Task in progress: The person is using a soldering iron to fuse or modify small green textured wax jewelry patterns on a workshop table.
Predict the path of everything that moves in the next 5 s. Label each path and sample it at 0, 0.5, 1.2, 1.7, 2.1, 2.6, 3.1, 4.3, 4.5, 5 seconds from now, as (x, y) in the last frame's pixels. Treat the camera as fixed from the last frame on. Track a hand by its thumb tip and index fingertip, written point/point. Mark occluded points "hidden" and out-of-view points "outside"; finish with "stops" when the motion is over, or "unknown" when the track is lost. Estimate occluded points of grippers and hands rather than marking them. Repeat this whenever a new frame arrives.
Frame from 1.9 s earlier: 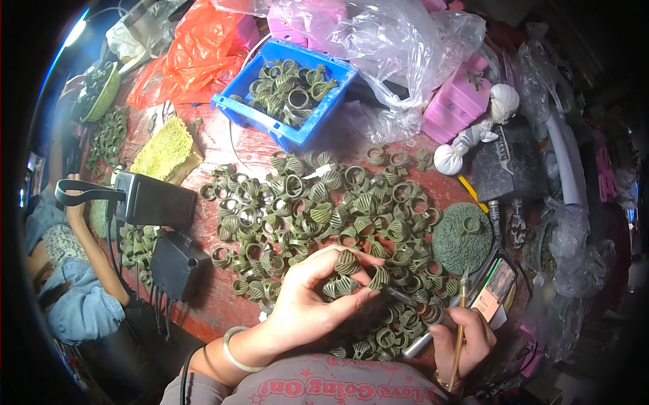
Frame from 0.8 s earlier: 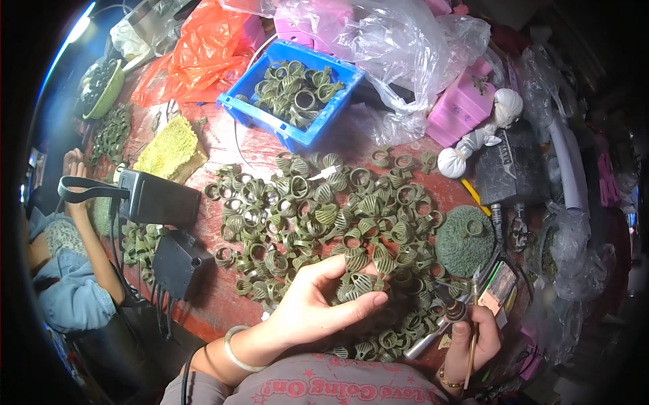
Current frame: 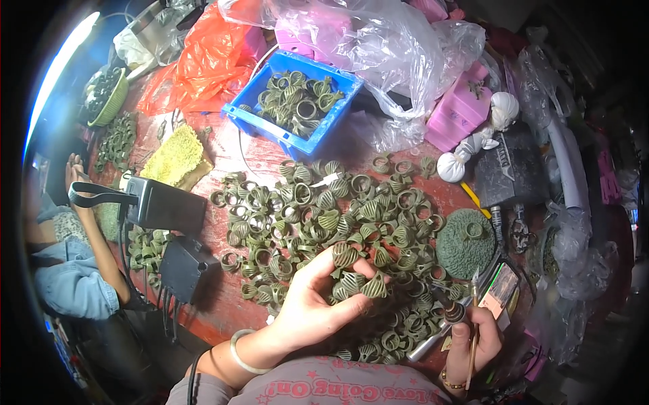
soldering iron: (453, 311) (458, 306) (465, 315) (463, 316) (458, 309) (454, 311) (439, 311) (459, 311) stops
wooden-handled craft knife: (475, 331) (478, 329) (484, 343) (481, 337) (475, 326) (475, 328) (468, 330) (477, 330) stops
bunch of green wax rings: (355, 276) (325, 229) (299, 106) hidden hidden hidden hidden hidden hidden hidden
green ribbed wax ring: hidden hidden hidden hidden (393, 290) (390, 282) (389, 276) (375, 286) (373, 285) (348, 265)
left hand: (369, 296)/(369, 275) (348, 249)/(335, 217) (324, 117)/(315, 100) (365, 247)/(364, 230) (385, 305)/(395, 276) (385, 300)/(391, 267) (386, 295)/(391, 263) (377, 284)/(393, 256) (377, 282)/(392, 255) (374, 277)/(377, 255)
right hand: (447, 323)/(461, 316) (454, 319)/(463, 313) (467, 328)/(468, 317) (460, 327)/(463, 318) (460, 321)/(459, 313) (455, 322)/(460, 314) (435, 326)/(460, 312) (453, 324)/(462, 315) stops

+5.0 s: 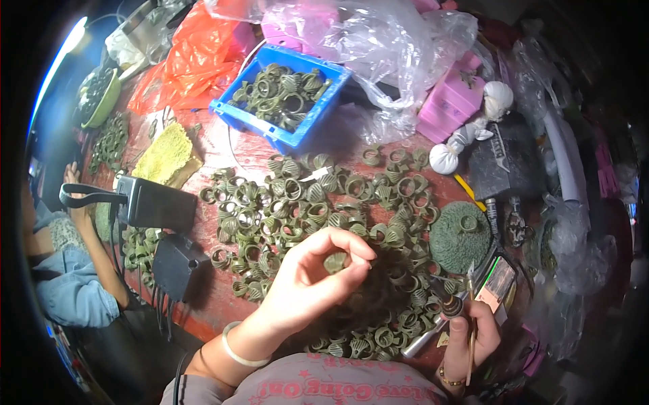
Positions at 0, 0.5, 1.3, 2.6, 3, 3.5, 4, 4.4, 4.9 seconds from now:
soldering iron: (451, 305) (454, 311) (499, 357) (496, 339) (447, 306) (450, 304) (449, 306) (448, 306) (429, 314)
wooden-handled craft knife: (473, 325) (475, 332) (482, 336) (492, 328) (469, 323) (471, 323) (467, 325) (467, 325) (456, 327)
green ribbed wax ring: (336, 262) hidden hidden (352, 294) (343, 284) hidden hidden hidden hidden
green ribbed wax ring: hidden (380, 271) (391, 298) (393, 284) (387, 270) (364, 269) (362, 269) (369, 268) (374, 276)
left hand: (363, 274)/(365, 251) (381, 272)/(387, 258) (382, 317)/(396, 288) (388, 307)/(401, 276) (382, 287)/(391, 259) (361, 263)/(386, 251) (360, 268)/(385, 259) (366, 264)/(385, 257) (363, 276)/(386, 263)
right hand: (446, 317)/(457, 307) (448, 323)/(456, 312) (461, 343)/(470, 314) (465, 315)/(471, 308) (435, 321)/(459, 302) (439, 319)/(459, 303) (438, 320)/(457, 304) (437, 320)/(457, 304) (418, 331)/(447, 308)

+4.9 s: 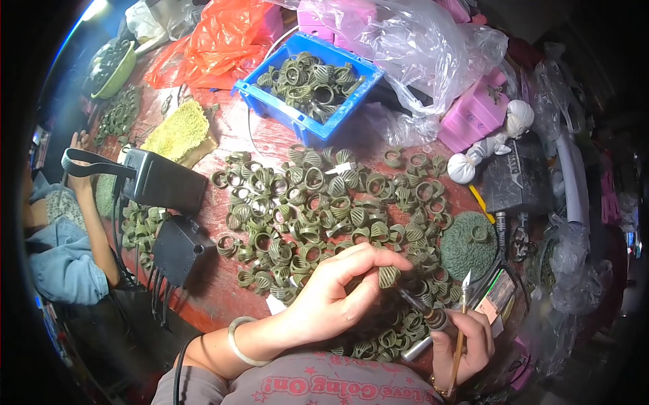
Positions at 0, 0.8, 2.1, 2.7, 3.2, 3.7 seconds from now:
soldering iron: (435, 318) (430, 314) (435, 314) (455, 315) stops
green ribbed wax ring: (388, 276) (390, 278) (388, 278) (370, 278) (355, 278) (360, 275)
green ribbed wax ring: hidden hidden hidden hidden (385, 277) (401, 274)
left hand: (377, 275)/(401, 264) (372, 283)/(401, 266) (370, 280)/(400, 265) (371, 283)/(368, 257) (380, 290)/(376, 281) (384, 287)/(399, 274)
right hand: (423, 334)/(453, 313) (420, 331)/(449, 311) (427, 329)/(454, 311) (445, 326)/(464, 314) stops

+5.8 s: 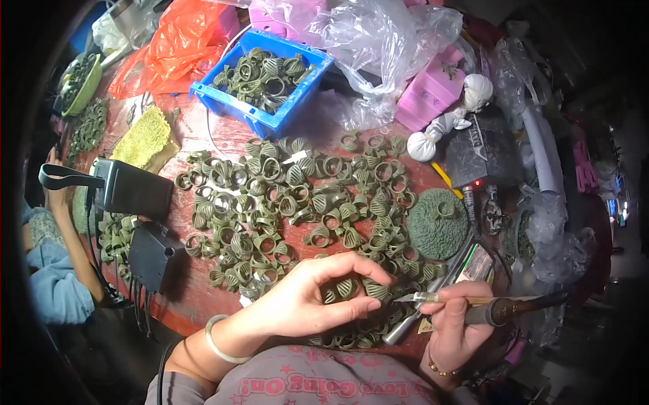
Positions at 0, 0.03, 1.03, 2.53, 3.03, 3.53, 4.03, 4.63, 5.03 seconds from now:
soldering iron: (493, 312) (492, 315) (477, 313) (490, 314) (418, 288) (414, 289) (414, 289) (429, 288) (413, 291)
wooden-handled craft knife: (467, 300) (466, 300) (452, 299) (479, 299) (445, 303) (443, 303) (443, 304) (452, 304) (441, 305)
green ribbed wax ring: (347, 289) (347, 289) (344, 293) (337, 282) (330, 265) stops
green ribbed wax ring: (377, 290) (377, 290) (376, 293) (369, 278) (362, 260) (363, 262) stops
left hand: (372, 307)/(381, 283) (371, 308)/(382, 284) (376, 307)/(384, 284) (370, 297)/(378, 267) (364, 280)/(369, 248) stops
right hand: (453, 298)/(447, 289) (452, 298)/(446, 289) (436, 297)/(435, 290) (453, 295)/(454, 287) (407, 302)/(433, 283) (404, 303)/(430, 286) (404, 304)/(432, 286) (414, 302)/(440, 287) (403, 305)/(431, 288)

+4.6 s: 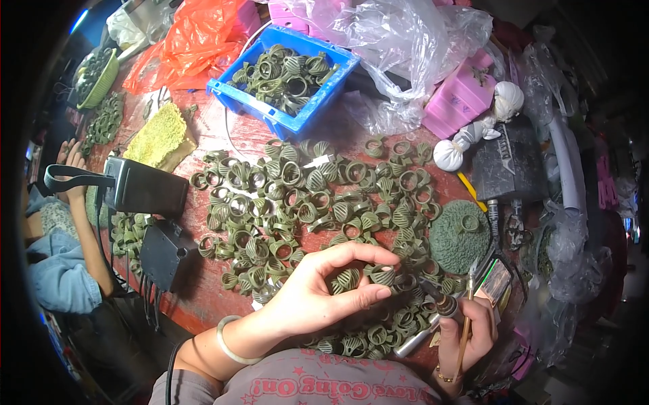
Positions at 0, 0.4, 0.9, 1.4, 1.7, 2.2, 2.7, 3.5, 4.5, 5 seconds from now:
soldering iron: (446, 304) (430, 305) (448, 306) (446, 311) (441, 308) (434, 307) (435, 305) (463, 307) (453, 307) (437, 308)
wooden-handled craft knife: (467, 322) (457, 322) (468, 323) (468, 325) (466, 323) (462, 323) (463, 322) (481, 323) (472, 324) (463, 324)
green ribbed wax ring: (348, 279) (347, 280) (347, 277) (339, 282) (334, 285) hidden hidden hidden hidden hidden
green ribbed wax ring: (382, 275) (381, 278) (387, 272) (386, 274) (382, 268) (382, 267) (382, 270) (363, 240) (360, 233) (359, 233)
left hand: (384, 296)/(388, 262) (384, 296)/(389, 264) (380, 287)/(390, 262) (382, 293)/(381, 278) (376, 290)/(384, 274) (371, 286)/(382, 273) (370, 284)/(378, 274) (372, 259)/(370, 256) (376, 263)/(387, 257) (376, 261)/(387, 250)
right hand: (430, 318)/(457, 303) (419, 320)/(448, 304) (431, 319)/(459, 304) (429, 321)/(456, 306) (428, 321)/(456, 305) (423, 321)/(453, 305) (423, 319)/(454, 303) (446, 318)/(470, 305) (436, 319)/(462, 306) (425, 321)/(454, 305)

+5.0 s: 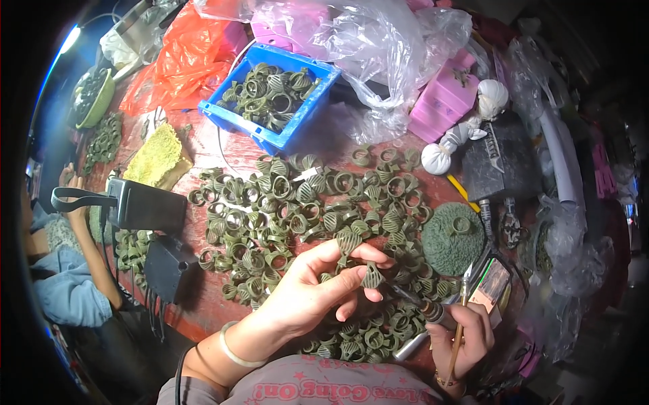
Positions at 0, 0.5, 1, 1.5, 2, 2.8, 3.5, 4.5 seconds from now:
soldering iron: (432, 311) (428, 309) (442, 310) stops
green ribbed wax ring: (349, 241) (351, 243) (352, 246) (351, 244) (354, 243) (353, 248) (357, 260) (350, 251)
green ribbed wax ring: (371, 276) (372, 278) (368, 275) (362, 271) (356, 271) (345, 272) (347, 281) (348, 276)
left hand: (366, 267)/(378, 257) (366, 273)/(377, 258) (363, 267)/(375, 261) (349, 275)/(376, 258) (362, 270)/(349, 262) (371, 282)/(380, 263) (376, 291)/(373, 280) (380, 287)/(377, 269)

